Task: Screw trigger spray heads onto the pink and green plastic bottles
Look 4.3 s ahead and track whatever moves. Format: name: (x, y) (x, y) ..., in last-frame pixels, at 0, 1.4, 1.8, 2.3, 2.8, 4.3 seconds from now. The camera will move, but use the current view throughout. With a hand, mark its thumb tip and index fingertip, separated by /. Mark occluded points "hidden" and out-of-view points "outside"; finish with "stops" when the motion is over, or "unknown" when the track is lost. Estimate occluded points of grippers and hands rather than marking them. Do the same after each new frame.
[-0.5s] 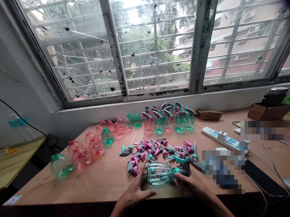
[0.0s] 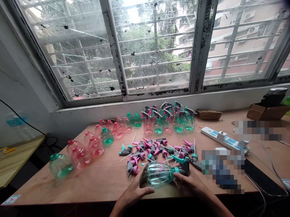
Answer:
black and teal trigger spray head: (184, 169) (184, 168) (186, 168) (189, 171) (189, 167) (187, 166)
left hand: (155, 194)/(150, 162) (156, 192)/(151, 161) (155, 191)/(148, 159) (158, 191)/(151, 161) (159, 187)/(152, 159) (157, 186)/(148, 157)

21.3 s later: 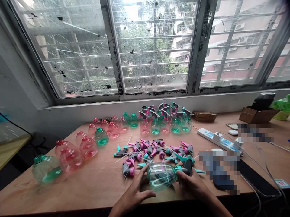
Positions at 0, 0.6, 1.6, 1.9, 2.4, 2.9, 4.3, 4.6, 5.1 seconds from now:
left hand: (155, 195)/(149, 164) (155, 194)/(148, 161) (154, 191)/(146, 160) (156, 198)/(146, 160) (154, 194)/(146, 160) (153, 194)/(145, 160) (155, 191)/(145, 159) (154, 190)/(146, 160) (155, 190)/(148, 162)

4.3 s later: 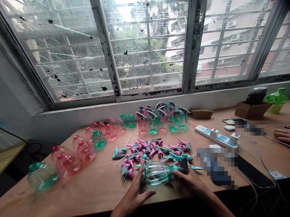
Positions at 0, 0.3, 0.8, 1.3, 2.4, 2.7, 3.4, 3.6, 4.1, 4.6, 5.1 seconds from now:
left hand: (154, 191)/(143, 160) (153, 191)/(144, 161) (153, 191)/(146, 163) (153, 193)/(144, 161) (154, 194)/(144, 161) (153, 195)/(146, 165) (153, 194)/(144, 162) (152, 194)/(147, 165) stops

